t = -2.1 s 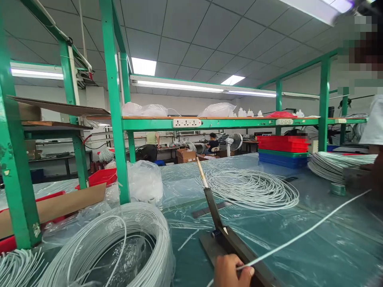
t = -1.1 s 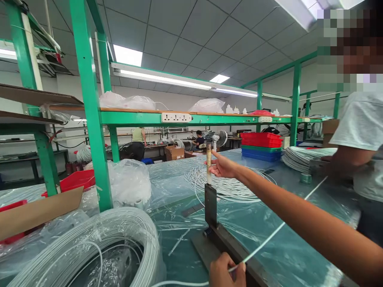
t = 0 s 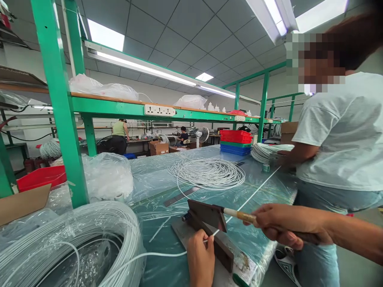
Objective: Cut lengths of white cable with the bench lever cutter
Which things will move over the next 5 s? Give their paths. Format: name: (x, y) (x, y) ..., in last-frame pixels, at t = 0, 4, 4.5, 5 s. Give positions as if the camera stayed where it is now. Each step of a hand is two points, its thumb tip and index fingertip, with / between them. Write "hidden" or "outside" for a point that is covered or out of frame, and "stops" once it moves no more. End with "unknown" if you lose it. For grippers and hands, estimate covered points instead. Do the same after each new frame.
cutter lever with wooden handle: (236, 214) (179, 177) stops
white cable: (209, 238) (205, 208) (202, 200) (216, 223)
right hand: (255, 223)/(255, 227) (287, 182)/(289, 186) (288, 180)/(287, 183) (277, 180)/(281, 186)

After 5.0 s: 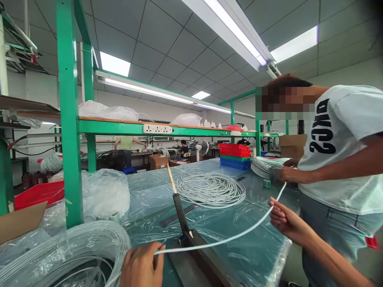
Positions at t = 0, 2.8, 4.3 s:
cutter lever with wooden handle: (175, 194) (179, 190) (234, 250)
white cable: (209, 245) (211, 249) (204, 257)
left hand: (159, 244)/(163, 247) (201, 268)/(197, 269) (201, 255)/(199, 265)
right hand: (270, 198)/(273, 204) (178, 164)/(173, 175) (247, 278)/(252, 272)

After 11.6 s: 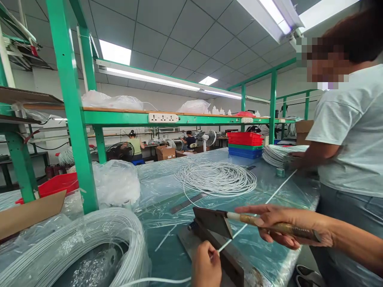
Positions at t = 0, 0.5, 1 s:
cutter lever with wooden handle: (238, 218) (239, 223) (244, 234)
right hand: (253, 218)/(238, 210) (268, 240)/(251, 232) (270, 264)/(278, 261)

